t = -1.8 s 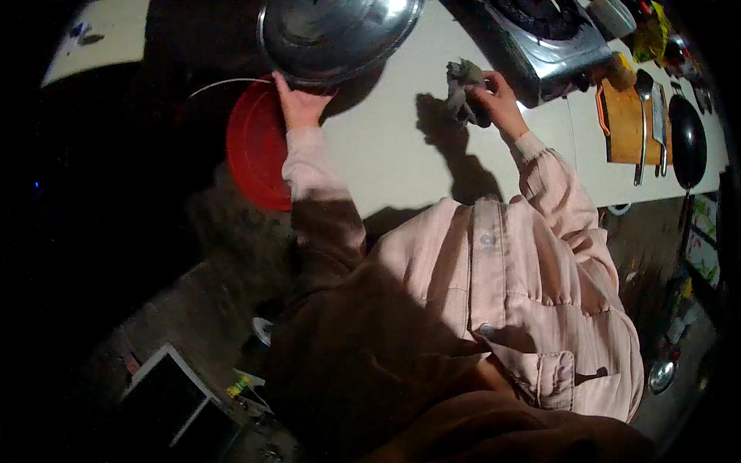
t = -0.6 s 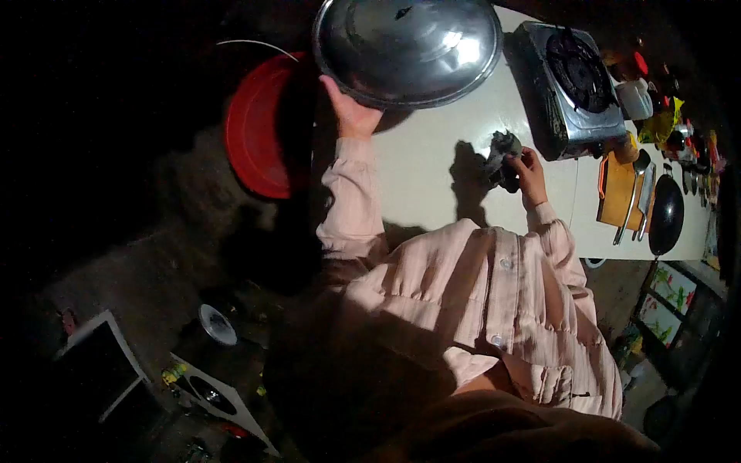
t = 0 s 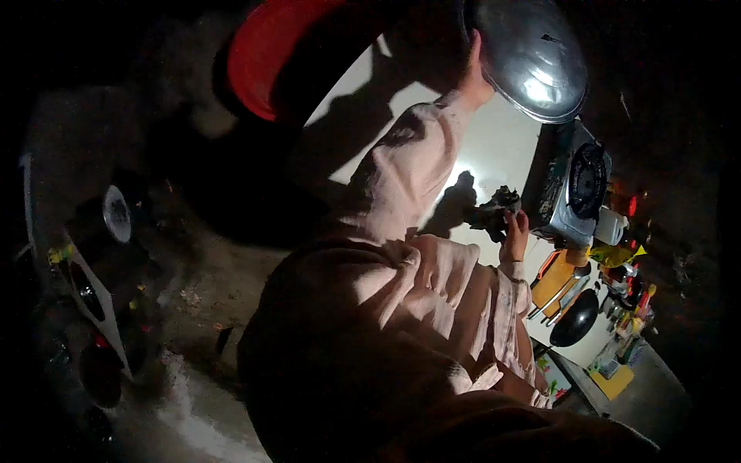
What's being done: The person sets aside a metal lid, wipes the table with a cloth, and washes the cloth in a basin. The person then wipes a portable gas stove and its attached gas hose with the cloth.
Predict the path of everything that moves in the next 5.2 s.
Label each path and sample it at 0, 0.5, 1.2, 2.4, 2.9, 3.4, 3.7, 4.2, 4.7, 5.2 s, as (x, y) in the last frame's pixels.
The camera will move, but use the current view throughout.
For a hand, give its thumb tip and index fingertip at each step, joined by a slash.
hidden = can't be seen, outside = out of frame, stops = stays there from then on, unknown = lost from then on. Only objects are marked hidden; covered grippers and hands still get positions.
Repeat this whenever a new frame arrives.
large round metal lid: (528, 53) (525, 44) (537, 53) (544, 17) stops
grey cloth: (501, 212) (497, 211) (516, 192) (497, 143) (524, 73) (531, 100) (522, 157) (534, 83) (509, 186) (511, 186)
left hand: (477, 40)/(499, 38) (473, 34)/(491, 29) (429, 9)/(452, 22) (483, 132)/(490, 110) (476, 127)/(487, 93) (480, 128)/(487, 95) (487, 124)/(491, 92) (494, 124)/(500, 93) stops
right hand: (509, 214)/(513, 209) (506, 214)/(511, 208) (534, 189)/(535, 191) (485, 197)/(498, 176) (529, 63)/(538, 54) (541, 99)/(548, 97) (516, 158)/(535, 152) (535, 80)/(552, 77) (509, 179)/(526, 173) (516, 181)/(533, 179)

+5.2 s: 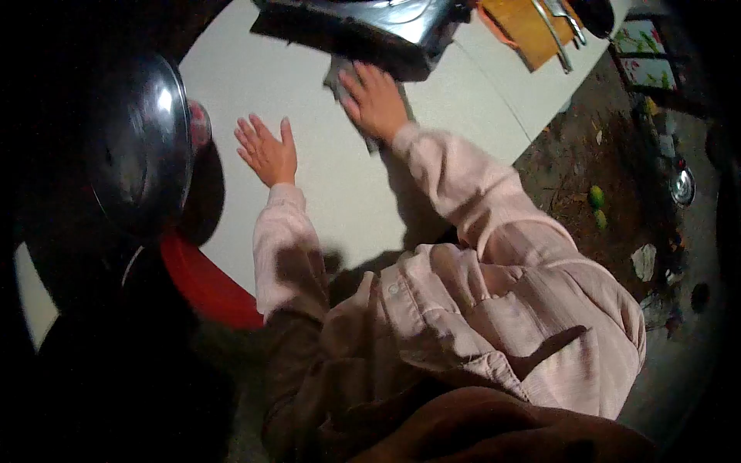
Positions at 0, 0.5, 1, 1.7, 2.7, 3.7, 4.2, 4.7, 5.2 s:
grey cloth: (359, 95) (404, 124) stops
portable gas stove: (365, 23) (365, 23) (365, 23) (365, 23) (365, 23) (376, 9) (373, 11) (336, 20) (303, 30)
wooden cutting board with orange handle: (530, 25) (530, 25) (529, 9) (531, 5) (525, 9) stops
left hand: (285, 123)/(250, 117) (327, 95)/(294, 86) (528, 38)/(508, 36) (542, 19)/(533, 22) (418, 72)/(401, 79) (386, 58)/(378, 65) (382, 43)/(372, 53) (287, 49)/(292, 54) (226, 88)/(244, 99)
right hand: (347, 100)/(347, 74) (494, 95)/(497, 94) (531, 52)/(536, 45) (536, 45)/(542, 37) outside outside outside/(459, 4) outside/(449, 14) (423, 8)/(399, 37)

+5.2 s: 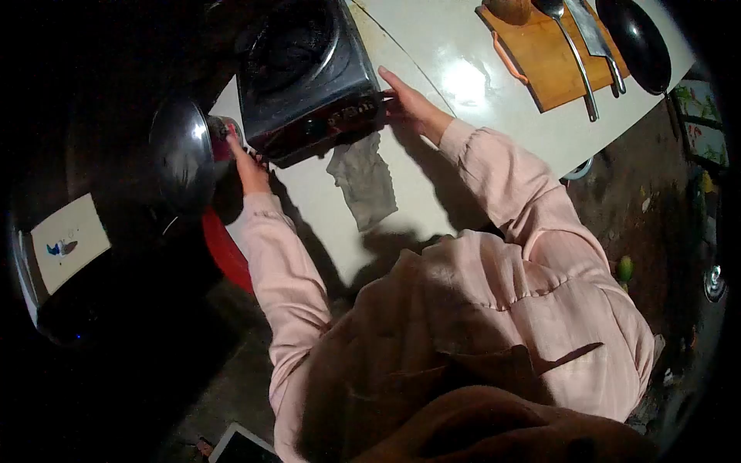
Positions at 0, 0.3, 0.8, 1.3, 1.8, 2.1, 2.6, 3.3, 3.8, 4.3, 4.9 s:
grey cloth: (362, 179) (362, 179) (377, 190) (470, 88) (460, 92) (440, 57) (373, 11) (362, 6) (362, 17) stops
left hand: (232, 135)/(248, 140) (303, 150)/(335, 144) (292, 131)/(331, 122) (295, 139)/(331, 132) (289, 151)/(324, 140) (290, 151)/(324, 138) (412, 102)/(387, 87) (406, 104)/(380, 85) (409, 106)/(377, 84) (408, 101)/(374, 83) (393, 115)/(369, 110)
right hand: (384, 70)/(369, 96) (377, 79)/(363, 106) (377, 157)/(378, 149) (490, 81)/(486, 72) (479, 107)/(468, 86) (439, 61)/(440, 39) (362, 7)/outside (361, 21)/(350, 7) outside outside outside

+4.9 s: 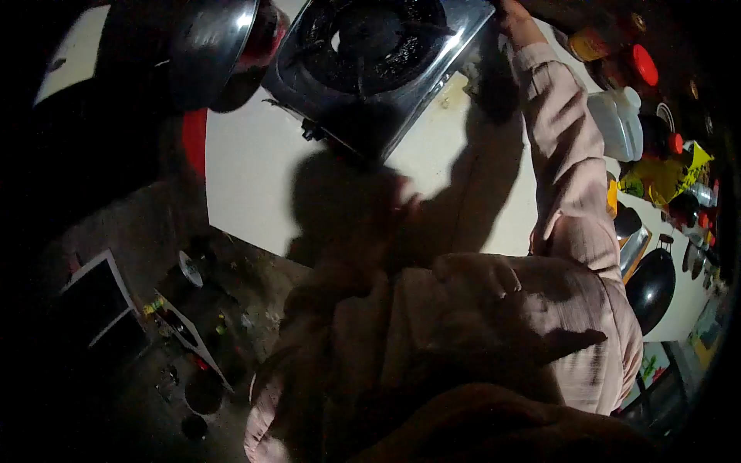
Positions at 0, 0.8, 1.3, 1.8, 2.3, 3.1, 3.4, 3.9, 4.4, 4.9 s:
grey cloth: (491, 83) (491, 83) (491, 83) (491, 83) (491, 83) (482, 94) (428, 101) (417, 34) (438, 75) (421, 36)
portable gas stove: (373, 58) (378, 60) (375, 69) (352, 95) (327, 133) (315, 126) (313, 122) (309, 125) (319, 133) (323, 132)
orange gas hose: hidden hidden hidden outside (473, 7) (423, 22) stops
left hand: (411, 188)/(398, 163) (301, 104)/(319, 102) unknown
right hand: outside outside outside (455, 3)/(446, 9) (413, 38)/(407, 50) (469, 129)/(478, 101) (418, 124)/(404, 104) (408, 27)/(409, 12) (423, 76)/(408, 57) (405, 21)/outside

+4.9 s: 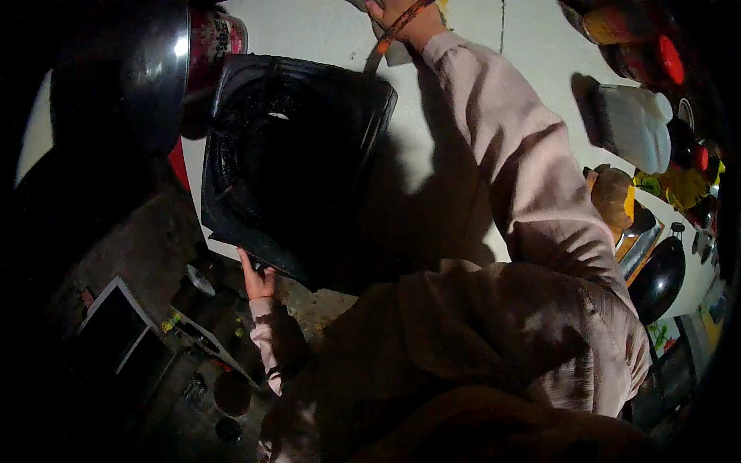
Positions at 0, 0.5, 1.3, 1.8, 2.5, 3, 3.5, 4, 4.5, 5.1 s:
grey cloth: (396, 25) (416, 5) (438, 47) (476, 26) (458, 28) (446, 32) (444, 80) (527, 22) (414, 73) (386, 45)
portable gas stove: (295, 162) (303, 143) (297, 133) stops
left hand: (263, 261)/(240, 244) (264, 241)/(244, 227) (273, 260)/(260, 250) (330, 250)/(310, 219) (458, 149)/(430, 115) (454, 153)/(422, 116) (449, 149)/(416, 115) (453, 149)/(416, 112) (449, 153)/(413, 118) (436, 142)/(408, 114)
right hand: (374, 7)/outside (403, 7)/outside (416, 58)/(423, 23) (455, 42)/(484, 15) (447, 32)/(456, 4) (440, 49)/(450, 22) (448, 90)/(456, 74) (510, 17)/(541, 3) (417, 82)/(394, 67) (400, 63)/(379, 46)

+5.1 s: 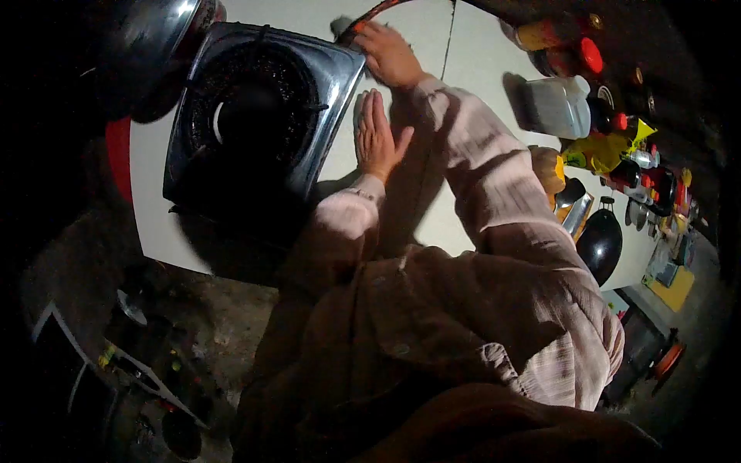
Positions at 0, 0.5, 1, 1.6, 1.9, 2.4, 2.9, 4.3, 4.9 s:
grey cloth: (361, 41) (413, 116) (357, 222) (376, 236) (280, 330) (269, 323) (227, 321) (349, 325) (433, 106)
left hand: (394, 122)/(377, 93) (386, 237)/(374, 201) (313, 330)/(293, 296) (252, 374)/(240, 348) (251, 388)/(238, 366) (262, 393)/(250, 381) (261, 393)/(252, 381) (328, 343)/(365, 309) (364, 232)/(359, 202)
right hand: (373, 54)/(359, 38) (434, 121)/(423, 105) (369, 235)/(358, 229) (375, 247)/(372, 236) (295, 324)/(279, 321) (275, 310)/(261, 307) (228, 308)/(214, 306) (354, 320)/(350, 309) (440, 107)/(442, 89)

